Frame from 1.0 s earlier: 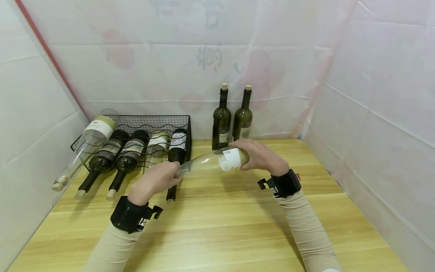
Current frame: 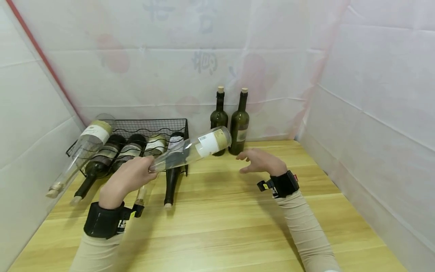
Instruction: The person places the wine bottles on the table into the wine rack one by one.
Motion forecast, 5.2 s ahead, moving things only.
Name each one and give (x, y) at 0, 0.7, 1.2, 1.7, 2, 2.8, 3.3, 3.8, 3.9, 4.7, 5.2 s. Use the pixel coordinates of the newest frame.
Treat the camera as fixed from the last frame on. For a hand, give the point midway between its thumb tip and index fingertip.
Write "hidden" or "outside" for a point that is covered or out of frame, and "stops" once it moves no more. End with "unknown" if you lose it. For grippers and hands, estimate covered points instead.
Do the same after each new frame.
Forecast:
clear glass wine bottle: (186, 152) (161, 143) (139, 139) (126, 141) (120, 141) (118, 142) stops
left hand: (153, 175) (132, 170) (111, 171) (100, 173) (97, 173) (98, 172) (98, 173) (101, 171) (103, 173) stops

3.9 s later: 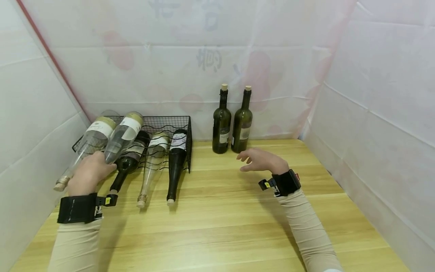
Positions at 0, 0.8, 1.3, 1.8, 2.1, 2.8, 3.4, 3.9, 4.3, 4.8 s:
left hand: (107, 169) (106, 171) (105, 171) (105, 171) (103, 169) (106, 169) (105, 171) (105, 171) (106, 164) (148, 152)

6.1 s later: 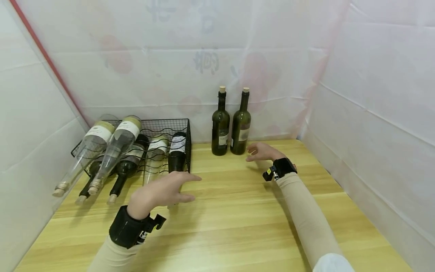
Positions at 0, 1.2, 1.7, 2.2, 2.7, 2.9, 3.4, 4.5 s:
dark green wine bottle: (241, 125) (241, 126) (239, 128) (240, 130) (241, 131) (240, 132) (239, 140) (235, 156)
right hand: (250, 155) (244, 143) (241, 141) (238, 146) (242, 147) (246, 149) (258, 153) (260, 161)

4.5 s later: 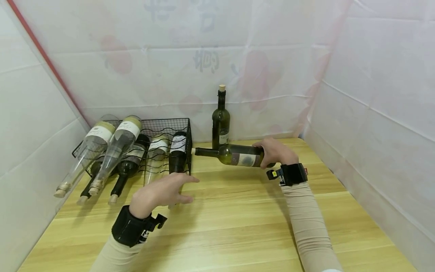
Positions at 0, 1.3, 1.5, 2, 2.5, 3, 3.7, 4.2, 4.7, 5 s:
dark green wine bottle: (235, 155) (225, 159) (222, 161) (215, 169) (213, 170) (213, 169) (208, 167) (203, 159) (183, 146) (171, 141)
left hand: (198, 193) (189, 170) (189, 167) (193, 176) (192, 184) (189, 183) (183, 180) (172, 176) (155, 168) (147, 165)
right hand: (261, 160) (252, 159) (248, 160) (242, 164) (240, 164) (240, 163) (236, 161) (243, 153) (243, 166) (242, 167)

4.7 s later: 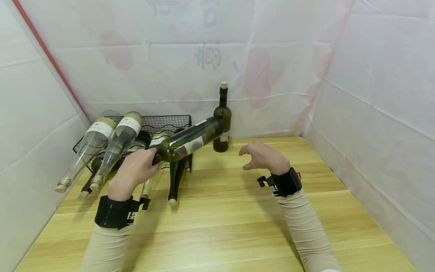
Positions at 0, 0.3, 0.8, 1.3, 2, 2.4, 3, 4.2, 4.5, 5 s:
dark green wine bottle: (185, 143) (173, 138) (157, 137) (149, 139) stops
left hand: (156, 165) (148, 162) (136, 165) (134, 166) (135, 157) (140, 160) (139, 159) (141, 164) (143, 166) (139, 166)

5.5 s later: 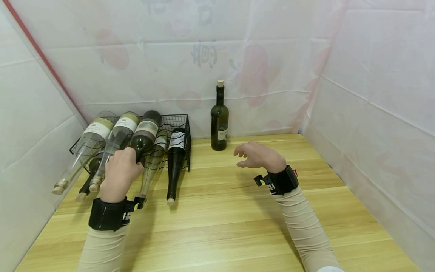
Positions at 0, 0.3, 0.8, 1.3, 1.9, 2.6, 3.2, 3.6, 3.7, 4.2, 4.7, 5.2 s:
left hand: (133, 165) (133, 166) (134, 166) (139, 163) (181, 162) (209, 197) (209, 202) (207, 201) stops
right hand: (239, 162) (239, 163) (239, 163) (238, 163) (239, 162) (238, 155) (231, 144) (227, 140) (227, 140) (224, 138) (221, 143) (221, 146)

